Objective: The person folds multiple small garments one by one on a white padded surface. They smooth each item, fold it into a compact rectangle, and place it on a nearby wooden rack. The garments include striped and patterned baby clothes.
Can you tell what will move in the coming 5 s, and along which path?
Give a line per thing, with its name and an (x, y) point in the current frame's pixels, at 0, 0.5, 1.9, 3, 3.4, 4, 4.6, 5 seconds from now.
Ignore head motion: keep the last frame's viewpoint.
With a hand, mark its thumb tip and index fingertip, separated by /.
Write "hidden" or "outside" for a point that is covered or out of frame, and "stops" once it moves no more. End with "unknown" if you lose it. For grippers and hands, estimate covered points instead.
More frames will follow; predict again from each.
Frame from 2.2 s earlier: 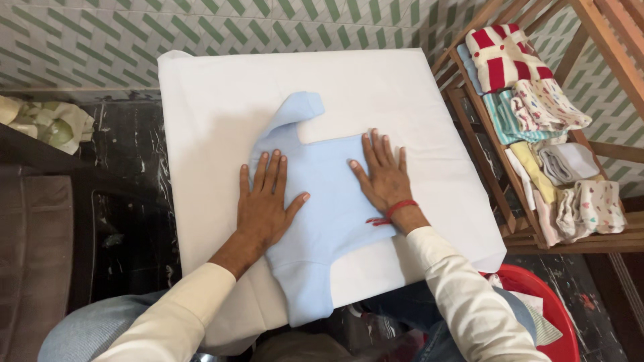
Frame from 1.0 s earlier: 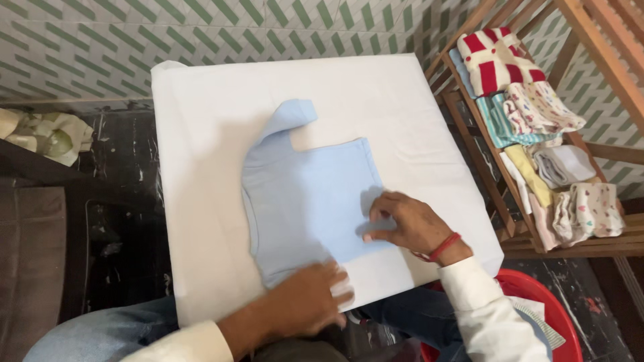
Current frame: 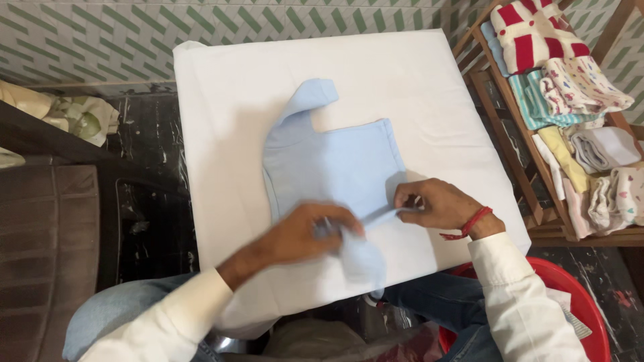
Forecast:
light blue baby shirt: (330, 181) (327, 177) (336, 172) (343, 206) (343, 204) (341, 210) stops
left hand: (337, 241)/(359, 232) (286, 152)/(294, 149) (308, 236)/(309, 211) (322, 229)/(318, 218) (297, 135)/(314, 106) (301, 144)/(293, 134) (304, 212)/(301, 195) (304, 210)/(293, 190)
right hand: (399, 217)/(400, 209) (384, 188)/(384, 177) (339, 214)/(333, 208) (387, 226)/(387, 218) (379, 167)/(371, 142) (394, 187)/(388, 179) (332, 218)/(338, 209) (324, 224)/(333, 232)

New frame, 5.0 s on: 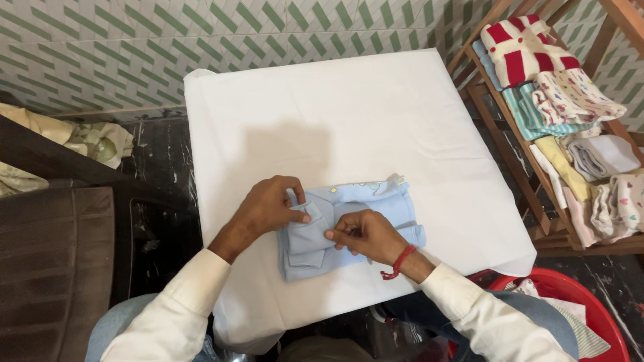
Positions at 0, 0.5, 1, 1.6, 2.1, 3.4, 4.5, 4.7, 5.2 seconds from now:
light blue baby shirt: (344, 227) (347, 228) (348, 228) (344, 235) (345, 234) (307, 228) (336, 219) stops
left hand: (308, 224)/(297, 205) (315, 227)/(304, 216) (329, 206)/(333, 198) (372, 201)/(384, 174) (382, 199)/(393, 188) (291, 202)/(291, 189) (301, 166)/(299, 186) (311, 181)/(289, 168) (338, 209)/(320, 171)
right hand: (327, 236)/(336, 244) (335, 229)/(345, 235) (395, 193)/(399, 178) (389, 204)/(400, 192) (413, 263)/(411, 202) (313, 272)/(289, 253) (373, 201)/(370, 191) (369, 199)/(378, 181) (344, 208)/(369, 175)

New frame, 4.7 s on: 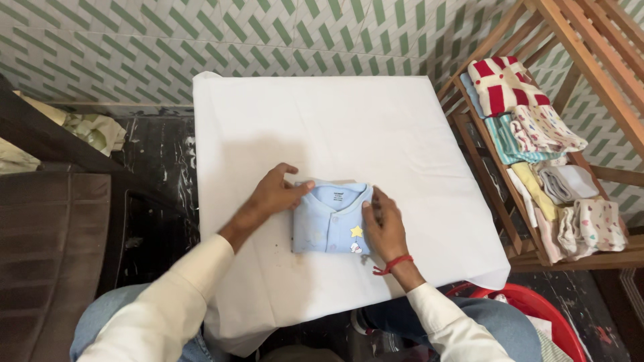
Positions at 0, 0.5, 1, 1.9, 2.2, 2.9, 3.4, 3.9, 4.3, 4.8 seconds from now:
light blue baby shirt: (332, 218) (334, 216) (336, 222) (445, 190) (581, 186) (604, 194) (584, 182) (585, 190) (586, 188) (591, 182)
left hand: (314, 183)/(292, 170) (337, 211)/(323, 174) (321, 232)/(308, 183) (343, 179)/(332, 164) (346, 193)/(338, 184) (345, 201)/(339, 194) (344, 204)/(338, 198) (342, 203)/(336, 198) (343, 204)/(338, 198) (333, 220)/(320, 221)
right hand: (366, 204)/(373, 189) (343, 210)/(367, 182) (341, 227)/(364, 205) (459, 197)/(459, 180) (590, 192)/(586, 186) (624, 192)/(623, 197) (613, 183)/(619, 195) (603, 192)/outside (611, 197)/(608, 218) (545, 328)/(558, 323)

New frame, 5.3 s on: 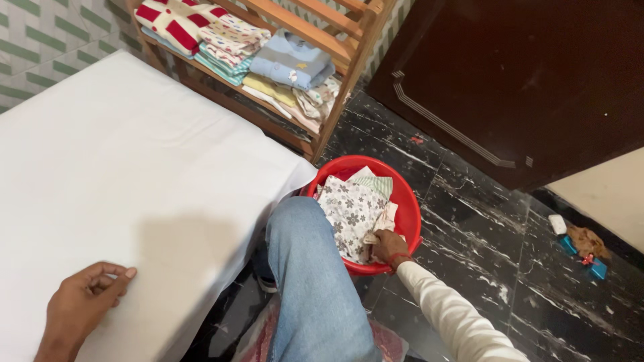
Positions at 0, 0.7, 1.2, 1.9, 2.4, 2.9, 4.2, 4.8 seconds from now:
cream bear-print baby pants: (377, 244) (382, 182) (86, 301) outside (46, 281) (36, 284) (39, 261) (39, 261)
left hand: (134, 275)/(127, 282) (131, 269)/(128, 267) (128, 284)/(95, 244) (41, 178)/(23, 166) (32, 270)/(52, 265) (53, 282)/(20, 271) (131, 270)/(66, 259) (129, 268)/(63, 255)
right hand: (373, 247)/(373, 237) (395, 152)/(393, 147) (132, 264)/(137, 242) (114, 168)/(117, 145) (107, 306)/(84, 295) (84, 302)/(70, 284) (90, 266)/(64, 235) (99, 278)/(75, 244)

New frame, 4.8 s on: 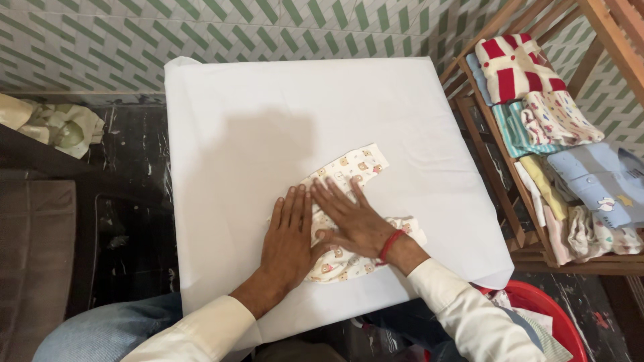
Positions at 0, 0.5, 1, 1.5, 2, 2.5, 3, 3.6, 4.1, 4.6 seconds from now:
cream bear-print baby pants: (336, 218) (336, 218) (336, 218) (336, 218) (336, 218) (330, 218) (335, 199) (326, 189) stops
left hand: (335, 242)/(307, 193) (339, 248)/(305, 194) (338, 247)/(308, 195) (343, 259)/(324, 207) (347, 270)/(327, 215) (309, 278)/(307, 267) (298, 215)/(293, 207) (291, 201)/(288, 192) (328, 226)/(307, 175) (327, 241)/(297, 187)
right hand: (318, 235)/(316, 189) (345, 206)/(358, 162) (340, 214)/(352, 170) (341, 232)/(361, 190) (392, 203)/(417, 181) (411, 252)/(409, 239) (394, 169)/(394, 166) (378, 152)/(385, 142) (346, 181)/(346, 143) (356, 172)/(359, 145)

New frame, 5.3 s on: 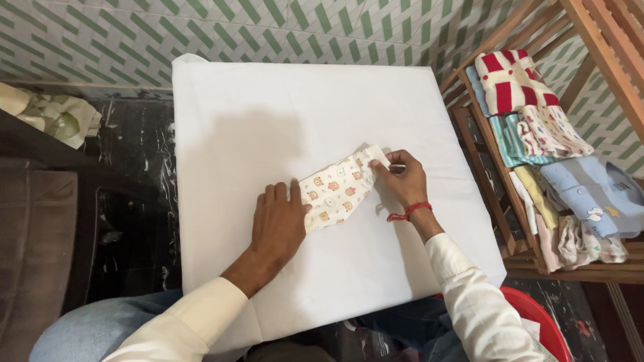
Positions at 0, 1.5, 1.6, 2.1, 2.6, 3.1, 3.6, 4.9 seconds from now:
cream bear-print baby pants: (332, 193) (314, 202) (314, 201) (327, 195) (336, 192) (336, 191) (325, 191) (334, 197)
left hand: (309, 207)/(293, 182) (293, 203)/(279, 200) (294, 204)/(279, 200) (305, 193)/(290, 193) (322, 198)/(318, 189) (324, 235)/(328, 207) (302, 197)/(302, 174) (312, 220)/(315, 205)
right hand: (373, 163)/(385, 166) (328, 202)/(334, 189) (326, 203)/(330, 191) (300, 235)/(309, 213) (343, 186)/(347, 176) (348, 185)/(360, 182) (322, 219)/(329, 197) (328, 210)/(348, 187)

